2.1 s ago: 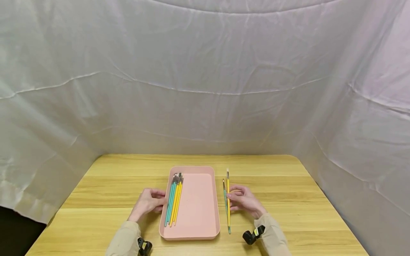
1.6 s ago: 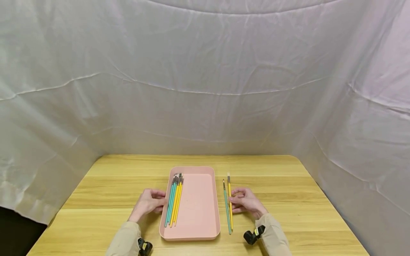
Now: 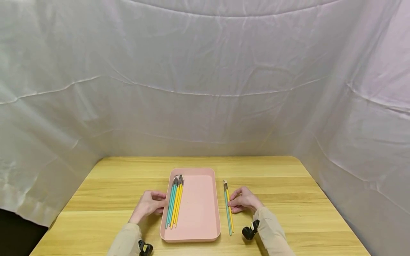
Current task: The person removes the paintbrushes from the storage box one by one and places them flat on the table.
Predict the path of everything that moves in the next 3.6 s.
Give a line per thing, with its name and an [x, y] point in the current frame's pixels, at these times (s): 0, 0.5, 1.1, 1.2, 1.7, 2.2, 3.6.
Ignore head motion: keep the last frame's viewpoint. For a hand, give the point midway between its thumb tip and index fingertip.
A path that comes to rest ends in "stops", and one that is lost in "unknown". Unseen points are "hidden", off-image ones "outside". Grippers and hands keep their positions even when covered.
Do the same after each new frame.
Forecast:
right hand: [230, 203] [230, 203] [229, 198] [229, 197] [228, 191] [220, 188] [197, 186]

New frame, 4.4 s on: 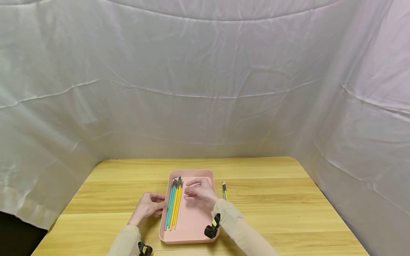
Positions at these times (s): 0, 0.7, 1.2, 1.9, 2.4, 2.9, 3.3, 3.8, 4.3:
right hand: [187, 188] [183, 190] [184, 194] stops

